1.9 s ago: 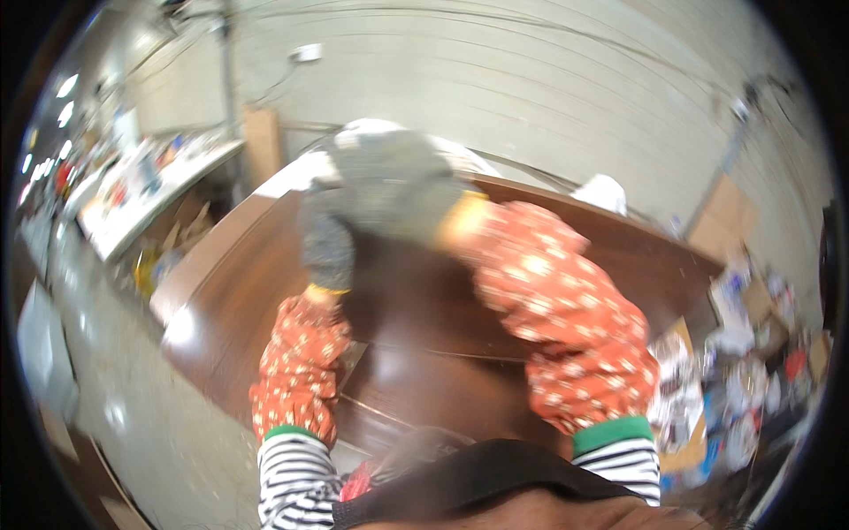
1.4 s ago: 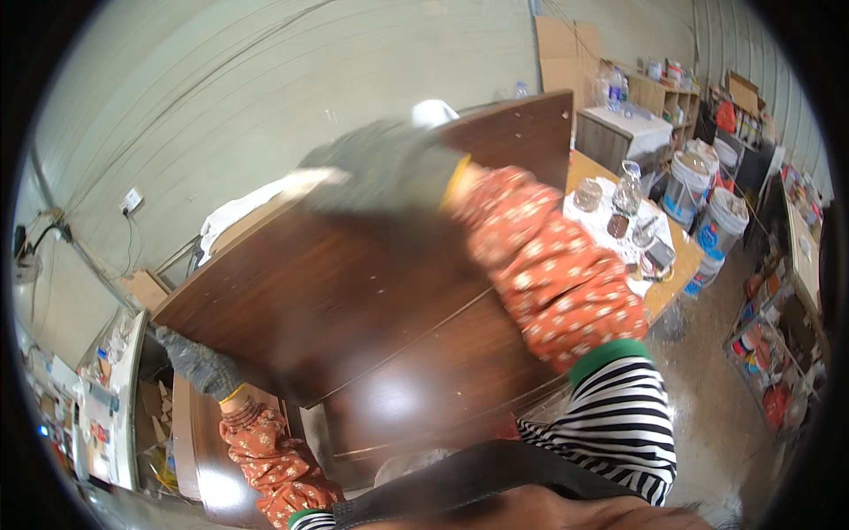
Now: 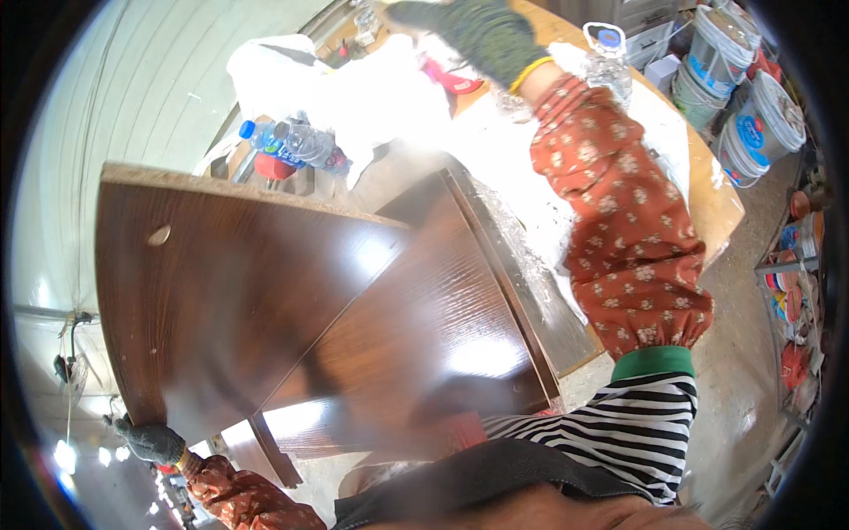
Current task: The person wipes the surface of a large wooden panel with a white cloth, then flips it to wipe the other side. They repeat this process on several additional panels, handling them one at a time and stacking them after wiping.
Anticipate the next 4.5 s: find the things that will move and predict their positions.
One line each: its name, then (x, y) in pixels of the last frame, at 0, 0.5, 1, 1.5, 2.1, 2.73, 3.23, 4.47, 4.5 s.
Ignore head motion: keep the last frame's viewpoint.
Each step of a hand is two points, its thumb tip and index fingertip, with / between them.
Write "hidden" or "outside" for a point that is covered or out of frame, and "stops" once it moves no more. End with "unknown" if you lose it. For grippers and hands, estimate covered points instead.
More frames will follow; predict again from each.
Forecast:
large dark brown wooden panel: (225, 305) (267, 309) (318, 418) (306, 404) (315, 305) (331, 325) (304, 365) (261, 395) (258, 393)
white wiping cloth: (431, 46) hidden hidden hidden (578, 114) (511, 36) outside (163, 488) (164, 488)
clear plastic bottle with dark cap: (314, 146) hidden hidden hidden (571, 27) hidden hidden hidden hidden
left hand: (122, 420)/(122, 412) (155, 495)/(148, 474) (187, 504)/(155, 506) (170, 477)/(146, 476) (154, 478)/(142, 470) (163, 480)/(155, 463) (166, 447)/(145, 437) (198, 421)/(184, 423) (196, 423)/(184, 422)
right hand: (393, 6)/outside (272, 95)/(276, 53) (330, 65)/(325, 40) (474, 23)/(462, 3) (597, 64)/(568, 51) (446, 139)/(429, 118) outside (182, 502)/(162, 473) (181, 499)/(161, 472)

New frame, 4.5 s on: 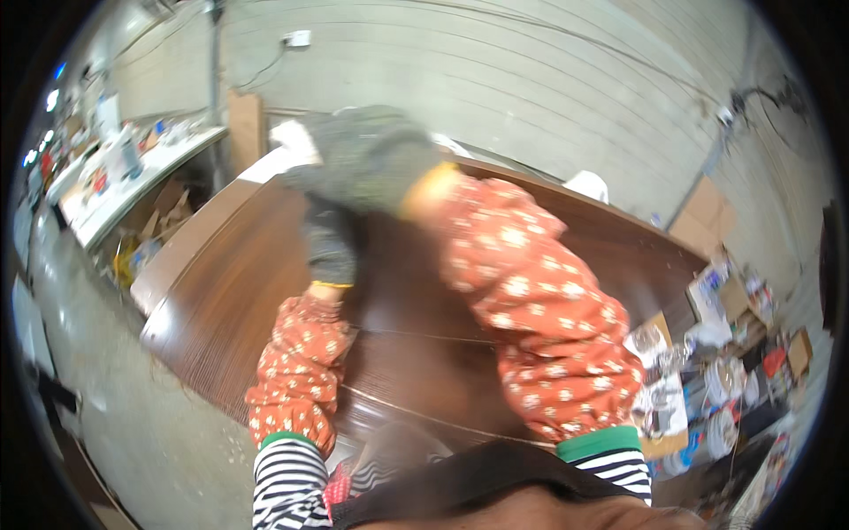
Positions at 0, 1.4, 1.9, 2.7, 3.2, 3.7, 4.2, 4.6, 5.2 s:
large dark brown wooden panel: (464, 265) (487, 259) (495, 255) (481, 262) (481, 280) (485, 342) (459, 362) (467, 365) (492, 353)
white wiping cloth: (295, 142) (373, 128) (671, 222) (656, 303) (614, 312) (618, 340) (507, 397) (614, 347) (581, 322)
left hand: (335, 198)/(324, 179) (308, 193)/(290, 167) (285, 196)/(266, 170) (278, 205)/(258, 173) (250, 198)/(225, 189) (294, 245)/(276, 262) (313, 263)/(287, 277) (287, 264)/(264, 272) (332, 413)/(313, 414)
right hand: (296, 176)/(318, 141) (366, 158)/(396, 127) (671, 214)/(667, 205) (661, 296)/(666, 287) (621, 296)/(615, 296) (618, 331)/(629, 336) (514, 409)/(508, 383) (613, 346)/(617, 340) (573, 326)/(570, 316)

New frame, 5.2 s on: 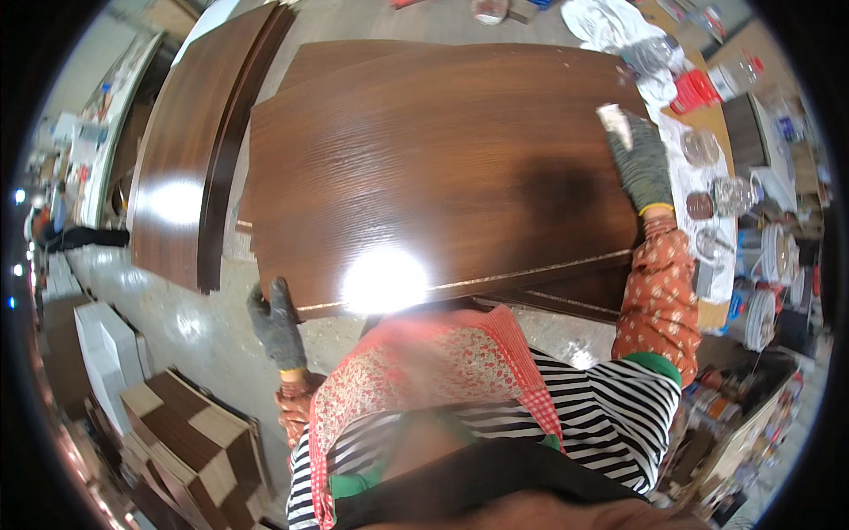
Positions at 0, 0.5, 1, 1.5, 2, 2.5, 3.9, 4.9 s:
large dark brown wooden panel: (444, 172) (414, 193) (407, 192) (361, 195) stops
white wiping cloth: (614, 125) (563, 68) (287, 220) (290, 96) (229, 257) (242, 300) (200, 224) (222, 127)
large dark brown wooden panel: (190, 139) (190, 139) (190, 139) (190, 139) (190, 139) (190, 139) (190, 139) (144, 210)
left hand: (274, 281)/(266, 282) (248, 313)/(256, 312) (249, 313)/(259, 312) (279, 314)/(278, 296) (306, 316)/(288, 288) (288, 344)/(283, 331) (198, 267)/(188, 257) (193, 270)/(188, 259)
right hand: (601, 128)/(598, 111) (554, 78)/(563, 63) (299, 195)/(289, 175) (287, 107)/(293, 84) (230, 262)/(222, 250) (238, 309)/(236, 283) (208, 229)/(190, 224) (220, 138)/(217, 123)

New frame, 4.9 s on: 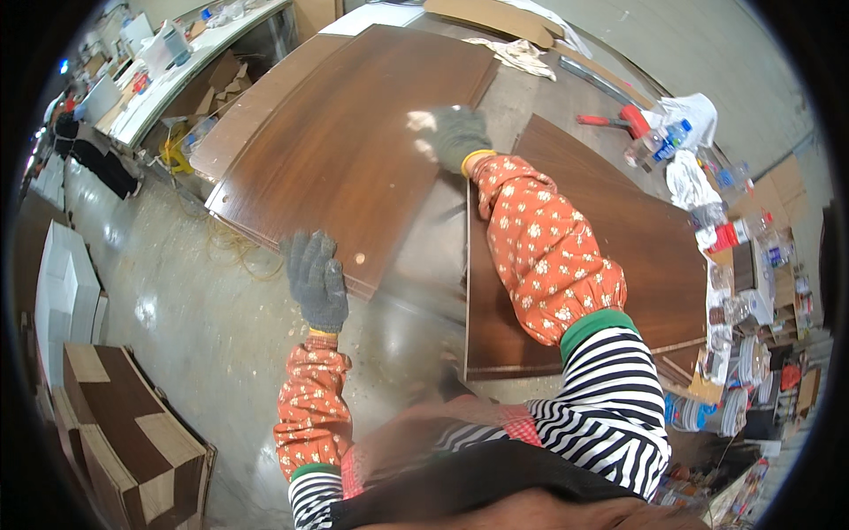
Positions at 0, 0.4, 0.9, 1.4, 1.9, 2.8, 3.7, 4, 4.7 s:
white wiping cloth: (424, 130) (440, 102) (406, 143) (412, 326) (574, 327) (567, 334) (376, 213) (374, 232) (417, 190)
left hand: (333, 262)/(332, 244) (324, 269)/(324, 245) (326, 265)/(324, 246) (331, 259)/(332, 240) (360, 216)/(354, 193) (376, 302)/(385, 283) (334, 208)/(315, 184) unknown
right hand: (420, 140)/(416, 122) (437, 110)/(436, 91) (409, 159)/(395, 139) (415, 325)/(399, 299) (601, 303)/(614, 284) (587, 315)/(606, 292) (374, 235)/(369, 202) (373, 250)/(364, 214) (418, 194)/(405, 158)

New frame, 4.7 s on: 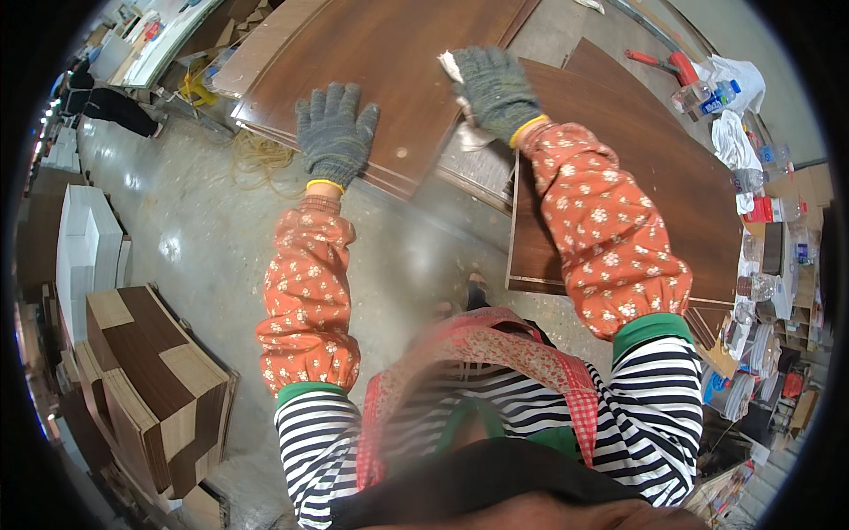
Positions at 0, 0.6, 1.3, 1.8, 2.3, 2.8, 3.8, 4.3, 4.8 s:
white wiping cloth: (459, 93) (439, 99) (428, 135) (425, 155) (633, 294) (587, 252) (688, 279) (648, 258) (655, 276)
left hand: (370, 110)/(350, 86) (366, 112)/(350, 86) (370, 111)/(350, 86) (366, 112)/(349, 88) (357, 106)/(342, 84) (481, 216)/(514, 184) (465, 189)/(491, 162) (447, 187)/(486, 165) (567, 243)/(599, 217)
right hand: (460, 97)/(447, 60) (400, 143)/(386, 113) (392, 185)/(378, 146) (385, 200)/(372, 182) (646, 304)/(643, 276) (539, 249)/(553, 224) (659, 277)/(673, 247) (623, 259)/(640, 240) (659, 282)/(657, 260)

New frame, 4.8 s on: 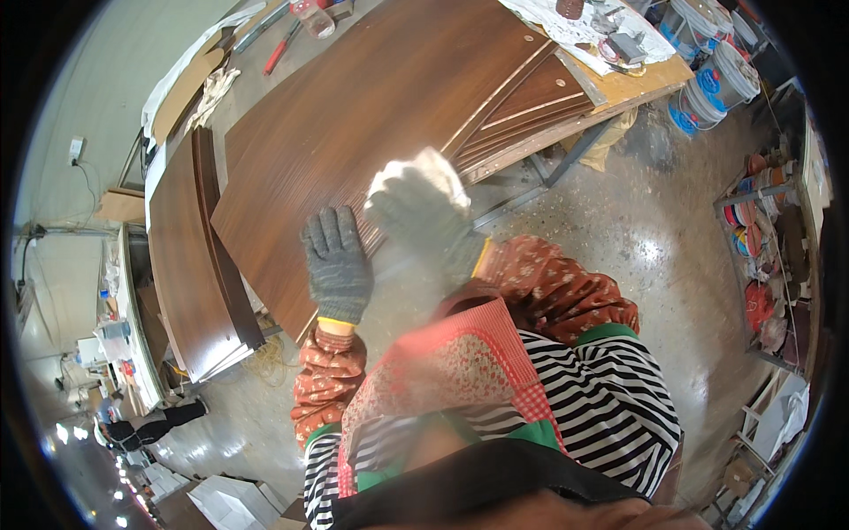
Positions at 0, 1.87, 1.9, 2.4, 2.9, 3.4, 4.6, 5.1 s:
large dark brown wooden panel: (365, 139) (274, 65) (277, 61) (290, 54) (260, 78) (250, 78) stops
white wiping cloth: (422, 179) outside outside outside (464, 57) outside outside outside
left hand: (357, 251)/(343, 214) (139, 124)/(133, 95) (141, 122)/(134, 95) (136, 125)/(125, 111) (80, 186)/(82, 180) (71, 195)/(77, 191) (62, 204)/(68, 193) (77, 191)/(74, 177)
right hand: (433, 174)/(402, 172) outside outside outside (466, 62)/(446, 44) outside outside outside

